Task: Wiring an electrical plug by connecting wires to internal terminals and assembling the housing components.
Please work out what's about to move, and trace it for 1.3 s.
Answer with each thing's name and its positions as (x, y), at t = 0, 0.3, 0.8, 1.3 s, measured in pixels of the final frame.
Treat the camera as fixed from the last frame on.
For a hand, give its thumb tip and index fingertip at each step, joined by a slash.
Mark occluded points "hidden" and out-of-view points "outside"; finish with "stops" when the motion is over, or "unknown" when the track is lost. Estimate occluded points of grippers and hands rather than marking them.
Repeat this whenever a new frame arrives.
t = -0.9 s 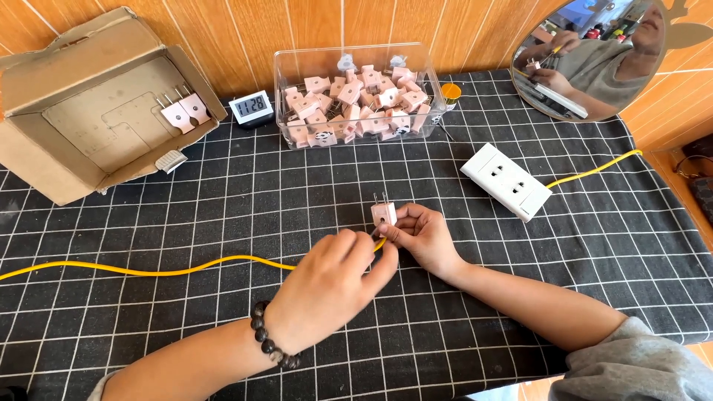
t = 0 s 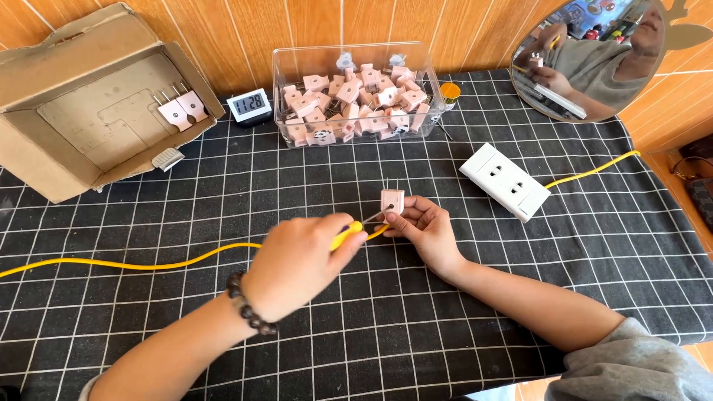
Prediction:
left hand: (360, 240)/(355, 226) (353, 233)/(350, 223) (352, 234)/(349, 224) (342, 215)/(342, 216)

